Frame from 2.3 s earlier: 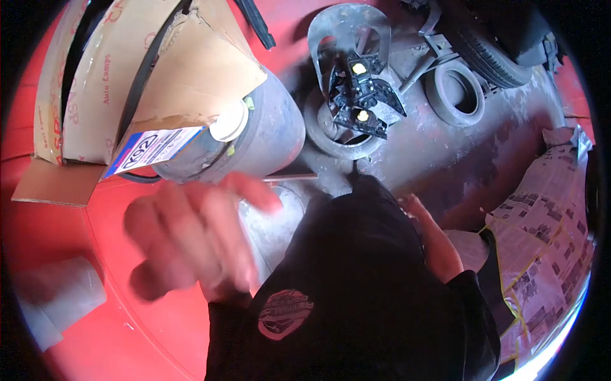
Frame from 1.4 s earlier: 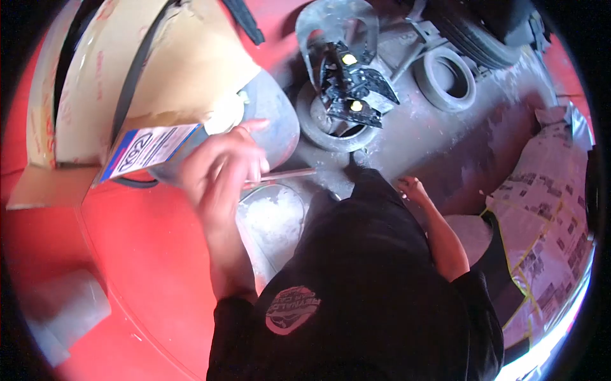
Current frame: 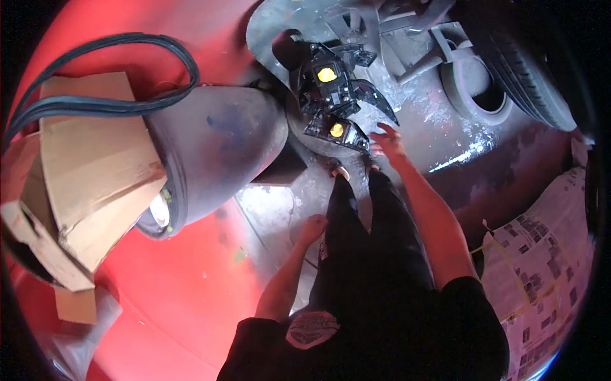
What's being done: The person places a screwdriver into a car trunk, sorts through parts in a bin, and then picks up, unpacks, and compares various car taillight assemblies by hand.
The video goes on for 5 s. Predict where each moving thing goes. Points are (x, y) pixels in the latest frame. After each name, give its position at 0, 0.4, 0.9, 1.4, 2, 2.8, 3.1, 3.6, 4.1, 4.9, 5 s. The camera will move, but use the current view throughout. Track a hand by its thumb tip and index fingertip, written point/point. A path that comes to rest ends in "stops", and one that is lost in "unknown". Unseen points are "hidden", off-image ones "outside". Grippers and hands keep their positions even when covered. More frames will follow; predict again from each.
small black taillight with yellow cap: (328, 78) (329, 78) (328, 75) (377, 95) (413, 103) (421, 149) (408, 175) (387, 188) (386, 188) (381, 189) (381, 190)
left hand: (325, 221)/(324, 219) (331, 199)/(333, 200) (319, 216)/(320, 218) (329, 202)/(329, 201) (332, 199)/(331, 197) (345, 111)/(335, 97) (355, 106)/(347, 80) (351, 102)/(345, 79) (350, 109)/(346, 82) (345, 100)/(340, 84) (346, 101)/(342, 85)
right hand: (372, 133)/(377, 124) (338, 102)/(355, 95) (343, 101)/(353, 96) (403, 129)/(403, 118) (436, 119)/(435, 117) (435, 176)/(432, 173) (412, 202)/(410, 196) (391, 211)/(389, 206) (391, 211)/(388, 206) (386, 212)/(383, 208) (386, 212)/(383, 208)

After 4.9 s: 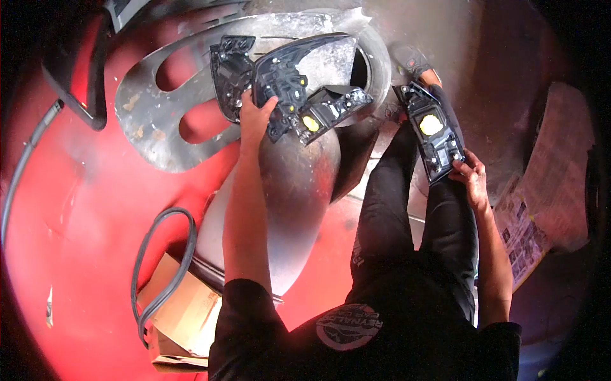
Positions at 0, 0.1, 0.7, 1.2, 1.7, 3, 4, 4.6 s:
small black taillight with yellow cap: (432, 131) (433, 133) (430, 127) (409, 121) (342, 62) (299, 65) stops
large red taillight with black housing: (284, 78) (285, 77) (282, 82) (257, 94) (261, 122) (276, 155) (273, 209) (252, 215)
large black tapered taillight assembly: hidden hidden hidden hidden hidden hidden (50, 111) (62, 191)
left hand: (274, 98)/(255, 89) (275, 98)/(256, 89) (270, 101)/(247, 90) (243, 114)/(238, 107) (243, 156)/(248, 140) (277, 192)/(281, 182) (281, 240)/(285, 228) (263, 249)/(266, 235)
right hand: (459, 163)/(456, 151) (458, 164)/(456, 152) (459, 158)/(458, 143) (444, 153)/(444, 134) (401, 74)/(395, 59) (264, 54)/(277, 21) (75, 111)/(73, 89) (108, 253)/(97, 206)

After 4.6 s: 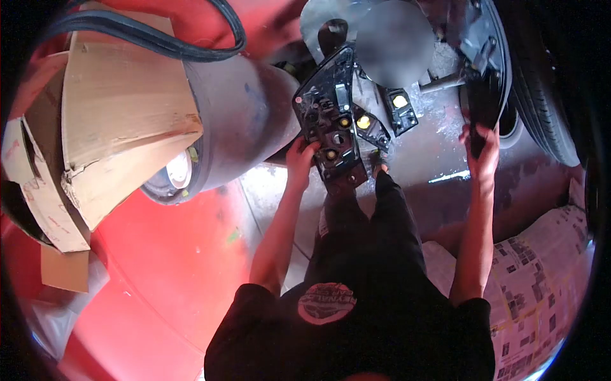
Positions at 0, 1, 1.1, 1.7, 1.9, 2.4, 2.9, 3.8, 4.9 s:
large red taillight with black housing: (331, 119) (348, 120) (348, 125) (395, 163) (402, 173) (398, 166) (365, 158) (293, 168) (301, 159)
large black tapered taillight assembly: (482, 62) (461, 137) (471, 137) outside outside outside (498, 13) (554, 114) (499, 143)
left hand: (315, 144)/(316, 138) (306, 156)/(321, 130) (292, 156)/(323, 134) (319, 200)/(335, 140) (328, 214)/(323, 140) (359, 278)/(329, 243) (351, 222)/(326, 163) (247, 205)/(299, 163) (255, 163)/(296, 145)
right hand: (481, 126)/(478, 110) (453, 222)/(451, 197) (454, 227)/(453, 195) (453, 154)/(451, 121) (448, 140)/(430, 121) (431, 142)/(419, 111) (456, 188)/(482, 133) (484, 260)/(510, 207) (457, 249)/(439, 221)

